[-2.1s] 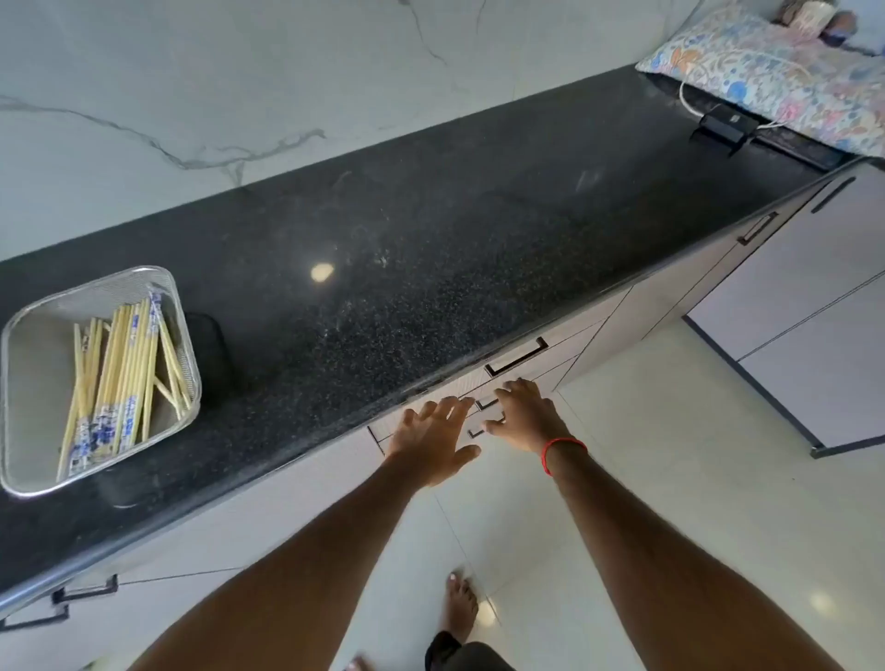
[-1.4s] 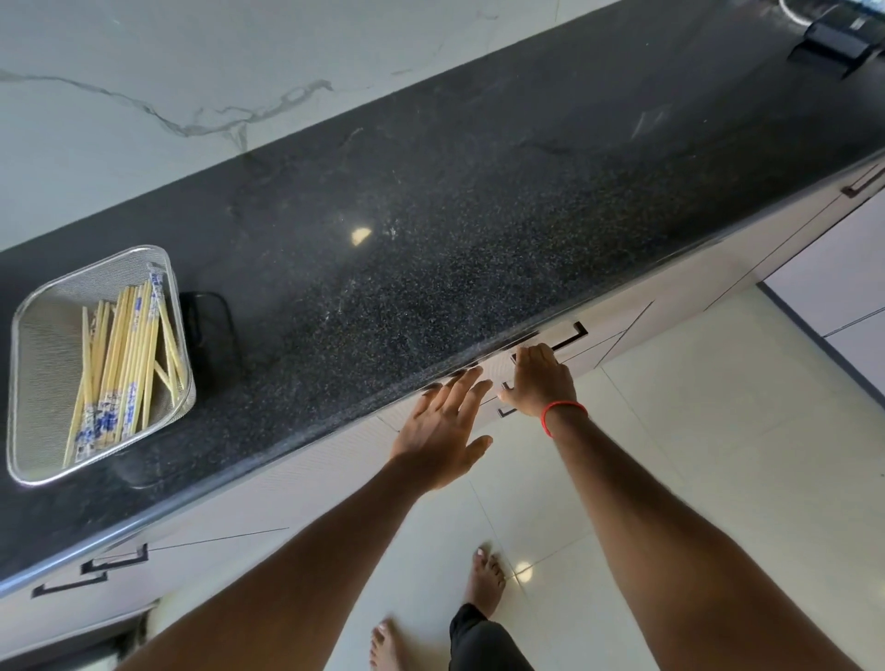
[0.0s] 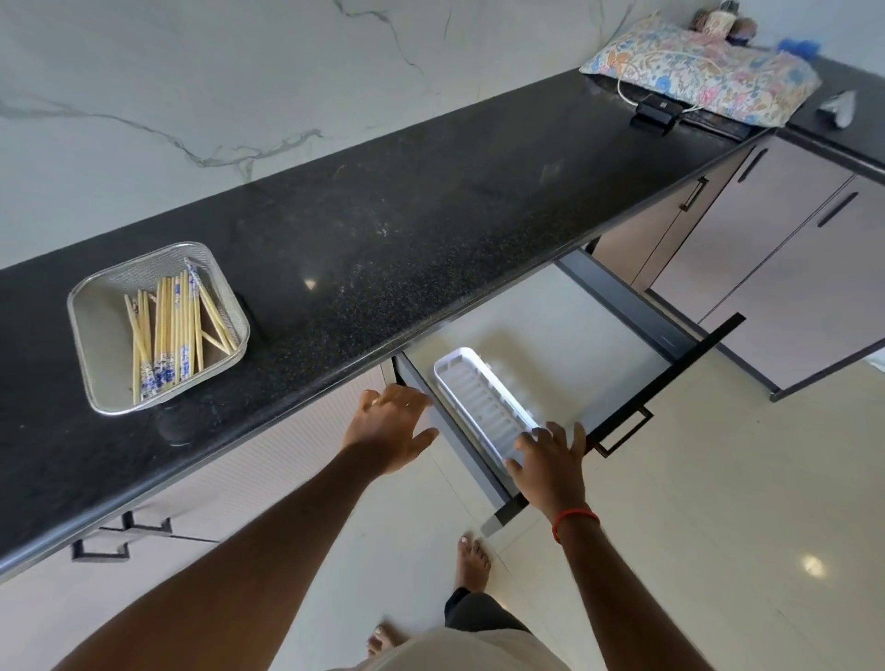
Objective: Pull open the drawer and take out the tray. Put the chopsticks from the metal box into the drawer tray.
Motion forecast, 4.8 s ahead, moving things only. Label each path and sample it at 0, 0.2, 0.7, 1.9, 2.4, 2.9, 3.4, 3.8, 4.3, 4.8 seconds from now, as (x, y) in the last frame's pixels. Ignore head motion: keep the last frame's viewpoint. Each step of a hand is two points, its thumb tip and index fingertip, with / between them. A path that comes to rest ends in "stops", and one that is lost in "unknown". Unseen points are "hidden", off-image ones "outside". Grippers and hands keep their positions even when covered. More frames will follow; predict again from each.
kitchen drawer with black handle: (560, 367) (476, 338) stops
white plastic tray: (487, 405) (500, 423) (512, 445) (520, 434) (507, 397) stops
left hand: (435, 428)/(426, 399) (421, 446)/(413, 415) (398, 455)/(391, 427) (322, 448)/(314, 417) (282, 390)/(268, 362) (211, 338)/(198, 318) (177, 309)/(157, 295) (150, 308)/(147, 309) (137, 294)/(145, 296) (131, 297)/(147, 303)
right hand: (505, 465)/(520, 455) (494, 484)/(511, 479) (507, 508)/(526, 503) (449, 474)/(466, 467) (327, 401)/(340, 385) (214, 312)/(233, 307) (195, 317)/(199, 312) (192, 320)/(195, 324) (192, 312)/(185, 306) (138, 331)/(141, 311)

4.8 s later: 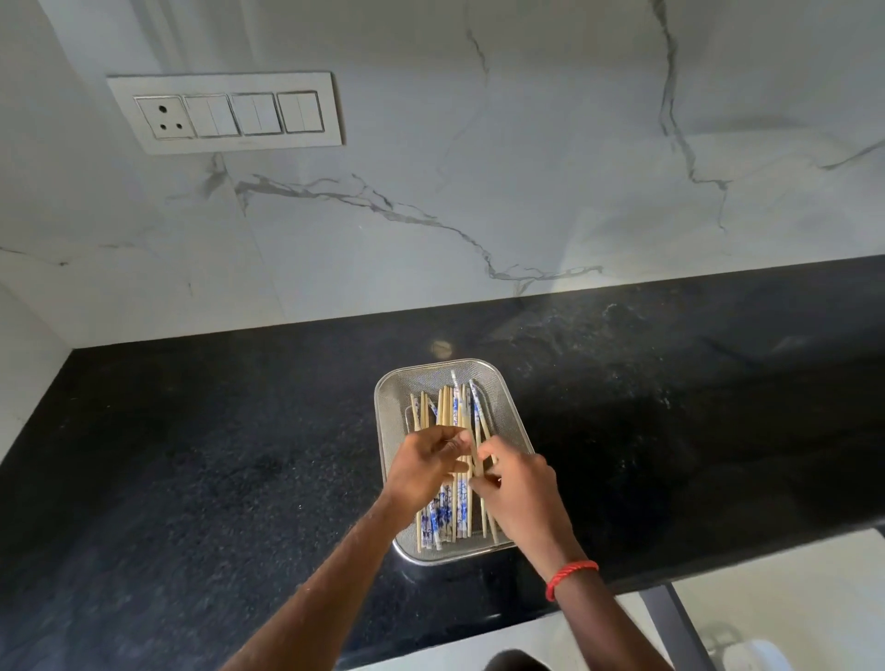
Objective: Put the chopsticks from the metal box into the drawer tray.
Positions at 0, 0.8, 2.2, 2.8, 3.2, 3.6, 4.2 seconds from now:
bunch of blue-patterned wooden chopsticks: (469, 450) (428, 449) (432, 457) (424, 453) (424, 455) (424, 455) (422, 463)
left hand: (466, 437)/(468, 441) (429, 428)/(433, 432) (434, 443)/(433, 444) (424, 438)/(428, 444) (424, 439)/(429, 444) (424, 436)/(430, 443) (422, 451)/(430, 451)
right hand: (465, 479)/(473, 458) (459, 477)/(465, 447) (461, 436)/(468, 443) (455, 456)/(466, 461) (468, 403)/(470, 407) (437, 435)/(435, 433) (417, 455)/(430, 422)

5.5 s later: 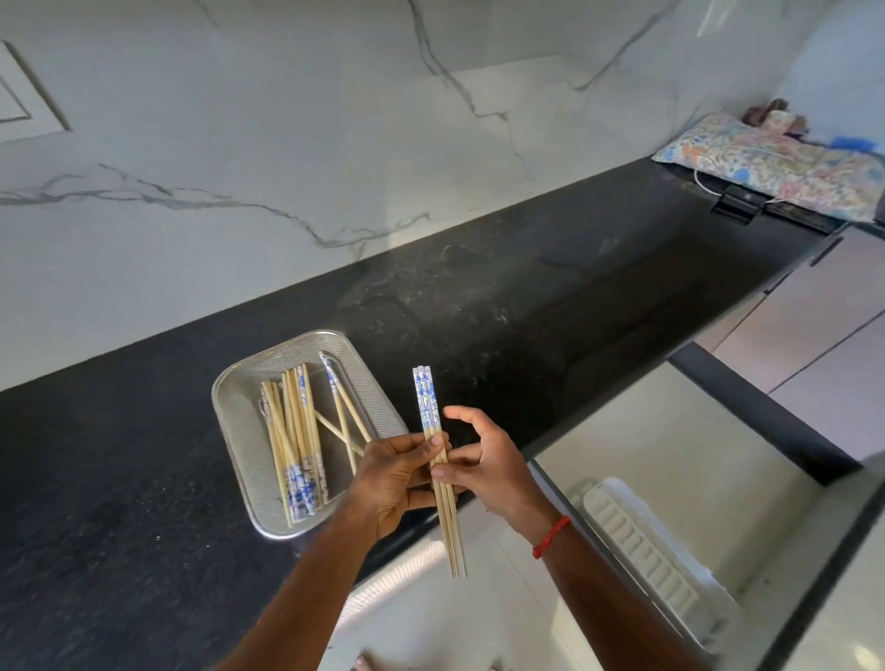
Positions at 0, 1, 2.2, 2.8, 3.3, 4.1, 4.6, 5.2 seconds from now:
bunch of blue-patterned wooden chopsticks: (440, 470) (662, 527) (640, 566) hidden hidden hidden hidden hidden
bunch of blue-patterned wooden chopsticks: hidden hidden hidden hidden hidden hidden (271, 393) (231, 482)
left hand: (440, 443)/(447, 447) (592, 504)/(593, 506) (596, 560)/(599, 568) (556, 511)/(558, 517) (416, 461)/(428, 463) (216, 443)/(237, 450) (208, 419)/(247, 432) (235, 464)/(249, 451)
right hand: (432, 471)/(445, 411) (665, 535)/(657, 521) (667, 572)/(651, 575) (609, 514)/(609, 515) (460, 455)/(458, 445) (294, 449)/(294, 421) (294, 421)/(284, 409) (281, 439)/(280, 405)

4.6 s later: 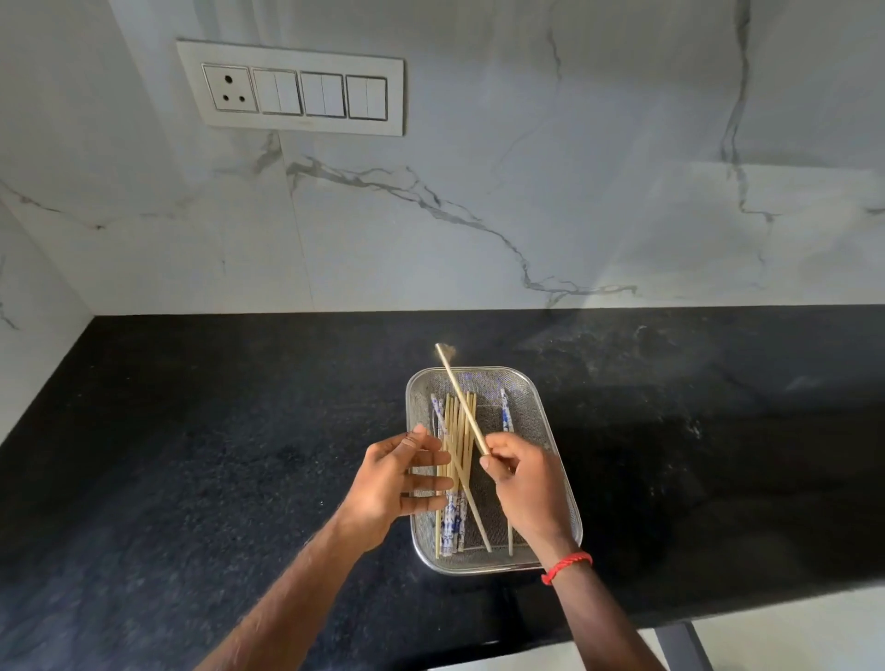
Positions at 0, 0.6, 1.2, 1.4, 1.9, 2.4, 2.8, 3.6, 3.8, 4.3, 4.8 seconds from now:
bunch of blue-patterned wooden chopsticks: (473, 422) (422, 497) (419, 482) (435, 484) (417, 486) (420, 492) (438, 495) (465, 512) (487, 522) (556, 557) (691, 657)
left hand: (422, 426)/(443, 451) (435, 484)/(441, 472) (429, 477)/(432, 461) (439, 470)/(444, 456) (422, 471)/(425, 457) (428, 471)/(430, 458) (450, 473)/(453, 457) (476, 511)/(474, 463) (495, 530)/(492, 473) (575, 570)/(563, 491) outside/(678, 567)
right hand: (484, 459)/(480, 443) (463, 469)/(470, 434) (465, 476)/(468, 446) (433, 501)/(435, 475) (457, 483)/(467, 456) (473, 463)/(472, 443) (456, 462)/(447, 450) (474, 475)/(497, 449) (497, 484)/(521, 459) (569, 524)/(601, 490) (693, 622)/(736, 574)

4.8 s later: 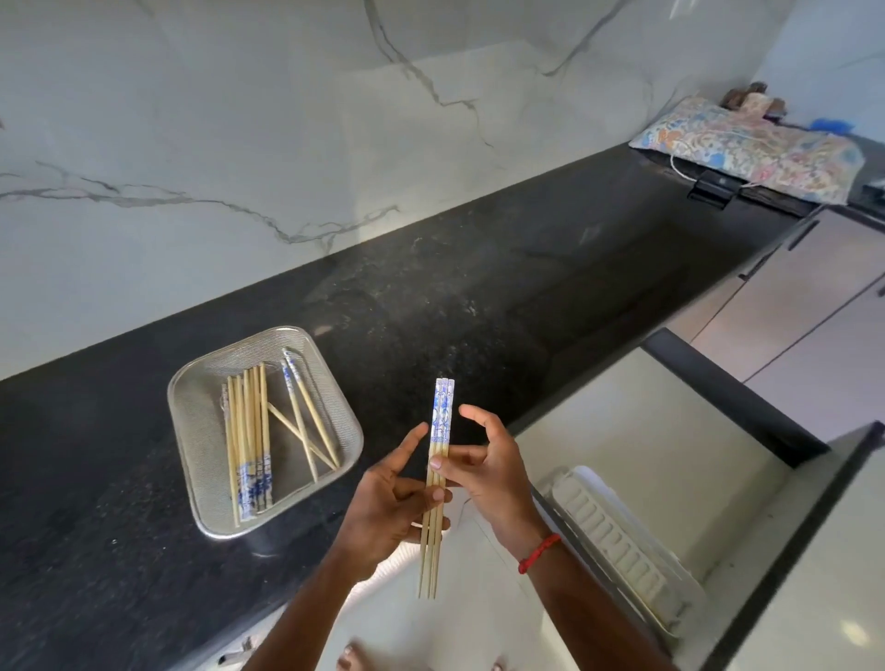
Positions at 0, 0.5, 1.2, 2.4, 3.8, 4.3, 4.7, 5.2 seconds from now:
bunch of blue-patterned wooden chopsticks: (437, 486) (527, 525) (636, 486) (614, 538) (612, 543) (612, 543) (612, 543) hidden
left hand: (443, 498)/(419, 425) (536, 537)/(512, 459) (569, 556)/(558, 543) (545, 558)/(542, 553) (514, 589)/(515, 585) (522, 592)/(517, 585) (519, 570)/(516, 564) (459, 489)/(462, 486)
right hand: (431, 460)/(460, 409) (518, 503)/(530, 459) (622, 484)/(641, 492) (630, 539)/(618, 539) (626, 542)/(617, 545) (638, 548)/(629, 549) (619, 546)/(623, 542) (513, 468)/(517, 459)

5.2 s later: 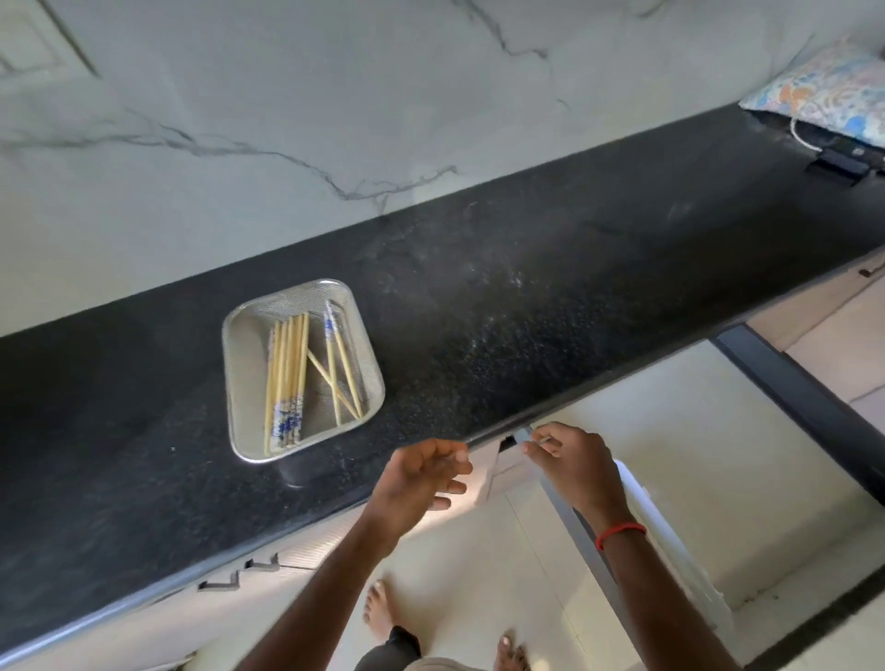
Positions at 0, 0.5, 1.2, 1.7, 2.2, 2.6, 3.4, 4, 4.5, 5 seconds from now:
pair of blue-patterned wooden chopsticks: hidden hidden hidden (235, 337) (208, 369) (202, 372) (198, 367) (209, 369) stops
left hand: (462, 453)/(467, 452) (291, 339)/(303, 341) (173, 349)/(189, 347) (185, 342)/(218, 357) (213, 370)/(224, 357) (205, 368)/(216, 357) (203, 354)/(218, 343) (209, 366)/(220, 347) stops
right hand: (527, 444)/(534, 436) (348, 378)/(355, 367) (286, 372)/(272, 341) (241, 349)/(228, 342) (248, 349)/(246, 323) (278, 373)/(294, 338) (203, 359)/(178, 336) (220, 351)/(209, 332) (226, 340)/(227, 327) (282, 367)/(288, 339)

